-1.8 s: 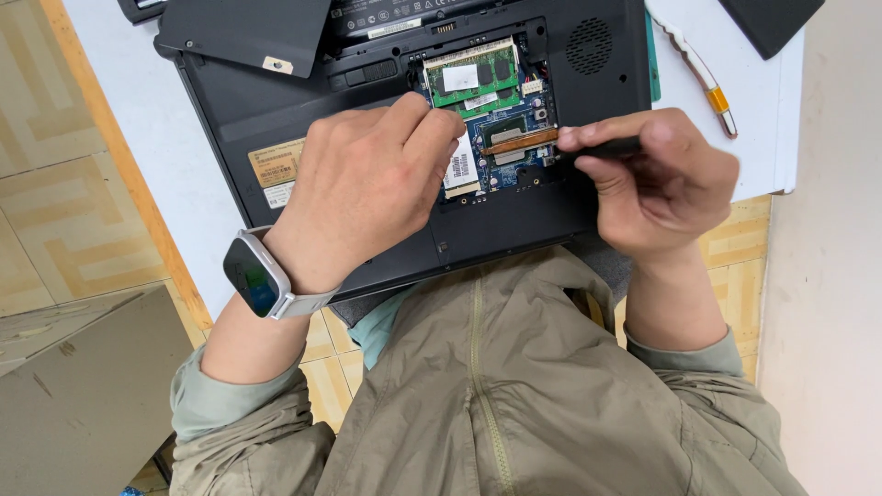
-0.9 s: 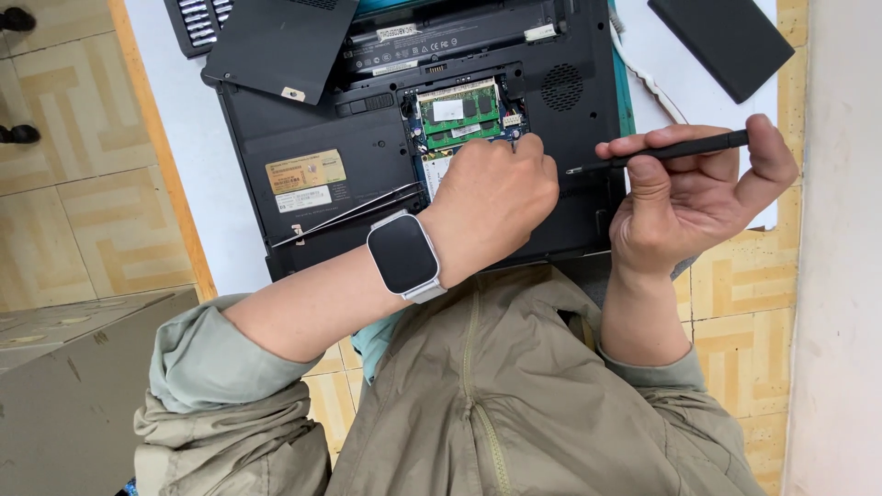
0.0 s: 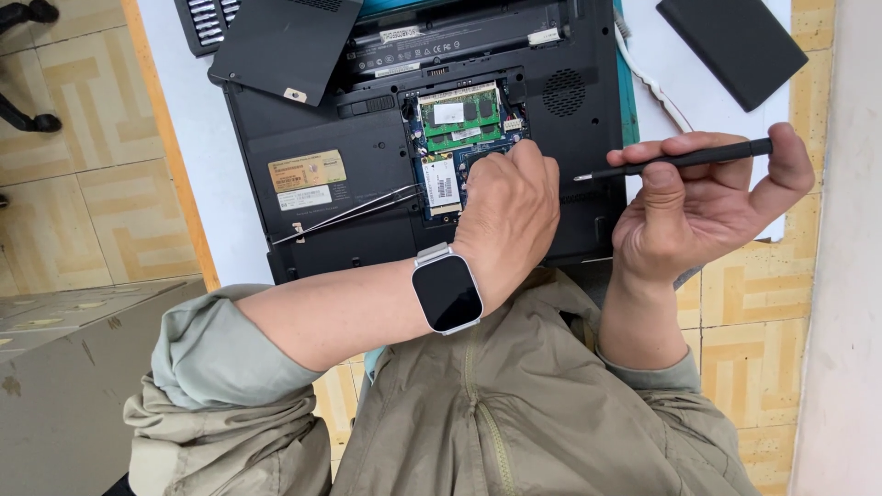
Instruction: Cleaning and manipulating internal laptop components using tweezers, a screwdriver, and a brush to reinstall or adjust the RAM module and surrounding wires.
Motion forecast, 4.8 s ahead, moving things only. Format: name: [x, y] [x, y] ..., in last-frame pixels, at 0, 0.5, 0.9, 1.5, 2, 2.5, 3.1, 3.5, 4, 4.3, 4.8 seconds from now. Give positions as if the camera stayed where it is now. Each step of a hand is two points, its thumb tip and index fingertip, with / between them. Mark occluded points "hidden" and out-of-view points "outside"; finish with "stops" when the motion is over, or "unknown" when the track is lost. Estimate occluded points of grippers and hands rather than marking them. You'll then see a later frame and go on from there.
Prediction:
black precision screwdriver: [681, 160] [674, 161] [640, 166] [582, 191] [569, 189] [570, 173] [576, 165] [579, 161] [580, 162] [582, 164] [586, 167]
left hand: [526, 177]/[519, 193] [516, 175]/[517, 191] [467, 178]/[475, 189] [290, 209]/[281, 207] [296, 209]/[290, 208] [297, 210]/[291, 208] [301, 203]/[296, 204] stops
right hand: [663, 151]/[774, 135] [650, 154]/[760, 138] [614, 165]/[709, 152] [567, 191]/[632, 183] [570, 189]/[612, 184] [551, 187]/[619, 154] [556, 173]/[623, 142] [556, 167]/[625, 137] [552, 172]/[627, 138] stops

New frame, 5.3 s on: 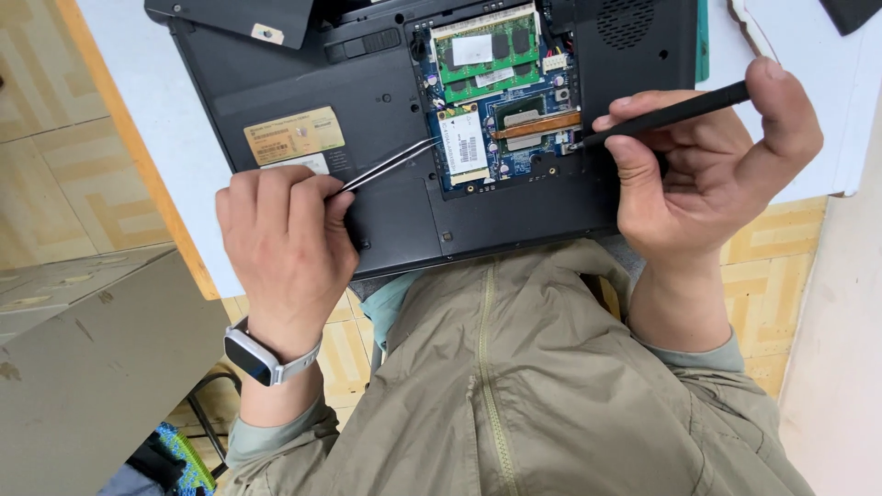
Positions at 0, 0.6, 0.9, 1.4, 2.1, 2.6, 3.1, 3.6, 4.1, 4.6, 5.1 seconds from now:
black precision screwdriver: [664, 116] [665, 111] [665, 108] [663, 106] [661, 102] [663, 100] [662, 105] [672, 123] [672, 140] [667, 136] [664, 136]
metal tweezers: [358, 180] [482, 168] [457, 169] [437, 186] [419, 211] [489, 170] [496, 184] [490, 181] [478, 165] [469, 146] [477, 159]
left hand: [336, 182]/[331, 190] [456, 168]/[453, 172] [445, 186]/[434, 161] [443, 201]/[426, 186] [441, 226]/[422, 203] [516, 177]/[484, 161] [530, 185]/[502, 169] [522, 183]/[490, 176] [502, 155]/[471, 163] [484, 136]/[457, 148] [491, 149]/[462, 156]
right hand: [622, 124]/[756, 78] [618, 124]/[756, 70] [613, 122]/[753, 63] [610, 121]/[752, 59] [608, 121]/[747, 53] [611, 120]/[747, 53] [615, 126]/[745, 68] [626, 131]/[771, 91] [620, 142]/[771, 119] [616, 143]/[762, 116] [616, 143]/[758, 116]

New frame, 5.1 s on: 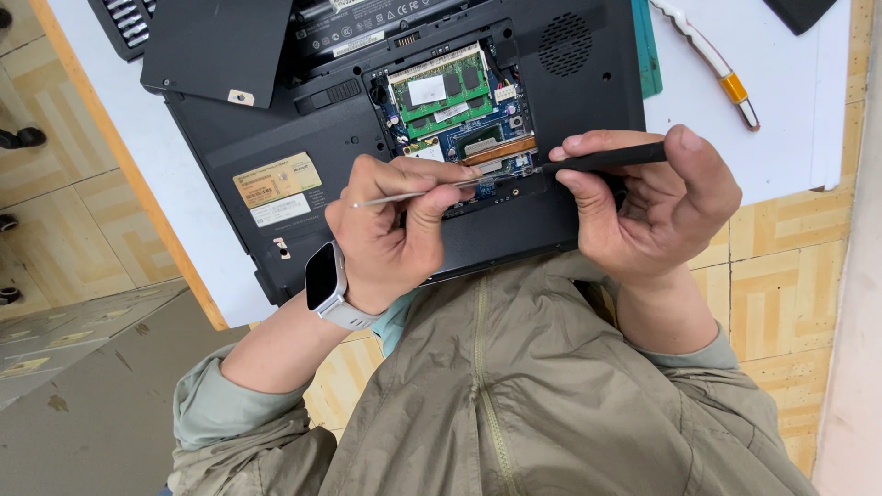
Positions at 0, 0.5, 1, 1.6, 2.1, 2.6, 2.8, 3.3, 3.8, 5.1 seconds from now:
black precision screwdriver: [606, 158] [587, 171] [571, 178] [578, 168] [587, 168] [587, 168] [593, 169] [614, 159] [626, 145] [615, 143]
metal tweezers: [441, 190] [441, 195] [442, 198] [432, 205] [456, 221] [461, 220] [457, 223] [458, 223] [449, 212] [436, 193]
left hand: [448, 182]/[422, 190] [457, 190]/[431, 201] [458, 190]/[436, 200] [442, 197]/[425, 206] [468, 220]/[446, 222] [478, 219]/[453, 220] [476, 217]/[453, 221] [480, 220]/[457, 220] [473, 209]/[445, 207] [458, 192]/[434, 194]
right hand: [572, 164]/[678, 140] [562, 171]/[649, 162] [551, 181]/[631, 169] [567, 174]/[638, 150] [565, 169]/[638, 151] [575, 166]/[645, 156] [581, 166]/[659, 156] [596, 153]/[699, 141] [605, 152]/[709, 114] [598, 148]/[690, 117]

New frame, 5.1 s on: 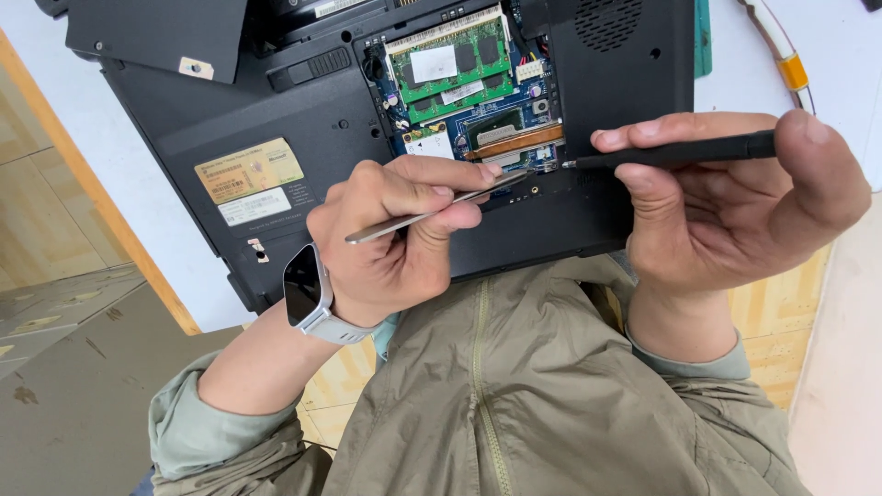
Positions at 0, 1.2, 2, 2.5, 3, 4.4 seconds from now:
black precision screwdriver: [673, 153] [663, 178] [636, 177] [622, 174] [627, 160] [639, 161]
metal tweezers: [444, 208] [438, 177] [437, 179] [431, 176] stops
left hand: [471, 207]/[441, 209] [449, 176]/[420, 180] [449, 174]/[421, 181] [445, 173]/[420, 177] [446, 171]/[418, 178] [442, 164]/[420, 177]
right hand: [642, 153]/[798, 131] [633, 170]/[791, 184] [622, 166]/[742, 182] [598, 160]/[720, 165] [584, 171]/[737, 138] [620, 151]/[752, 138]

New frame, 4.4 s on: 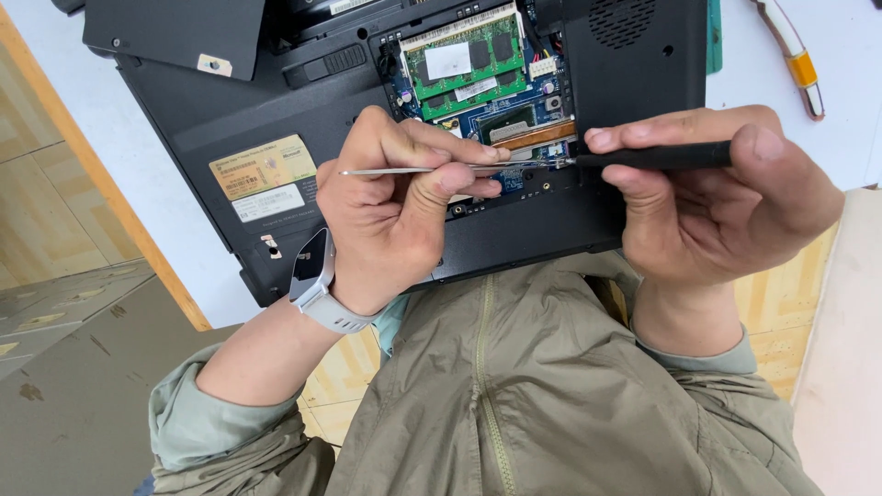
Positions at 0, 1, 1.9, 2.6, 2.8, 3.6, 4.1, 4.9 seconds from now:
black precision screwdriver: [653, 157] [652, 164] [654, 161] [653, 163] [653, 166] [773, 163] outside outside
metal tweezers: [444, 168] [444, 169] [446, 168] [445, 168] [446, 168] [431, 180] [376, 289] [320, 163]
left hand: [458, 160]/[435, 173] [460, 162]/[433, 172] [459, 162]/[433, 171] [459, 163]/[432, 173] [458, 164]/[432, 172] [433, 175]/[400, 180] [359, 302]/[331, 297] [275, 214]/[260, 196]
right hand: [632, 147]/[768, 134] [634, 151]/[767, 146] [641, 149]/[764, 147] [641, 159]/[757, 155] [633, 154]/[765, 159] [723, 158]/outside [862, 76]/outside outside

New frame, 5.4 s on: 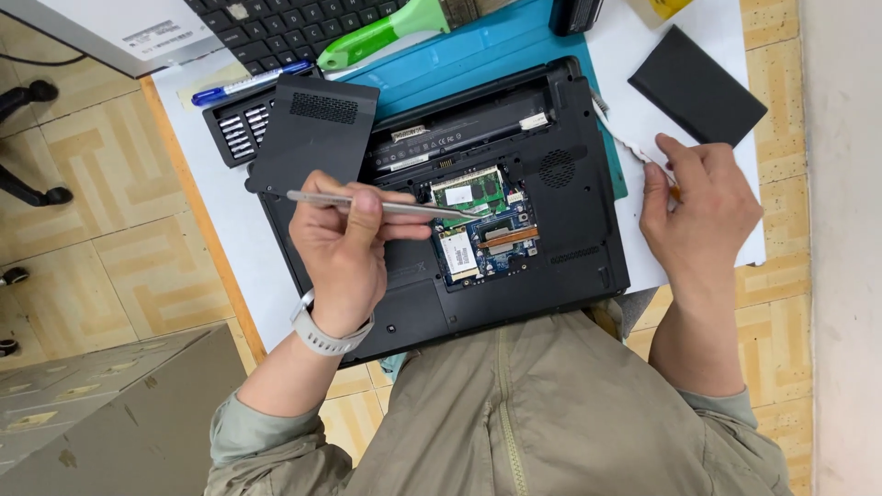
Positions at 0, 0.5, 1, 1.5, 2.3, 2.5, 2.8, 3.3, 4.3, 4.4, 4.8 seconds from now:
metal tweezers: [386, 208] [389, 202] [400, 209] [391, 196] [375, 195] [361, 190] stops
white toothbrush with taped handle: [642, 154] [648, 163] [578, 227] [586, 206] [578, 194] [616, 208] [598, 255] [609, 251] [609, 245] [596, 265] [612, 253]
left hand: [369, 193]/[359, 206] [372, 183]/[365, 201] [382, 187]/[375, 205] [374, 176]/[365, 192] [361, 179]/[351, 193] [348, 174]/[335, 189] [343, 169]/[328, 183] [345, 170]/[333, 183] stops
right hand: [656, 159]/[656, 141] [681, 182]/[676, 182] [622, 204]/[617, 213] [615, 183]/[609, 186] [621, 177]/[614, 186] [652, 206]/[647, 202] [661, 232]/[637, 247] [671, 230]/[643, 250] [660, 230]/[644, 261] [664, 233]/[642, 264] [661, 231]/[655, 256]

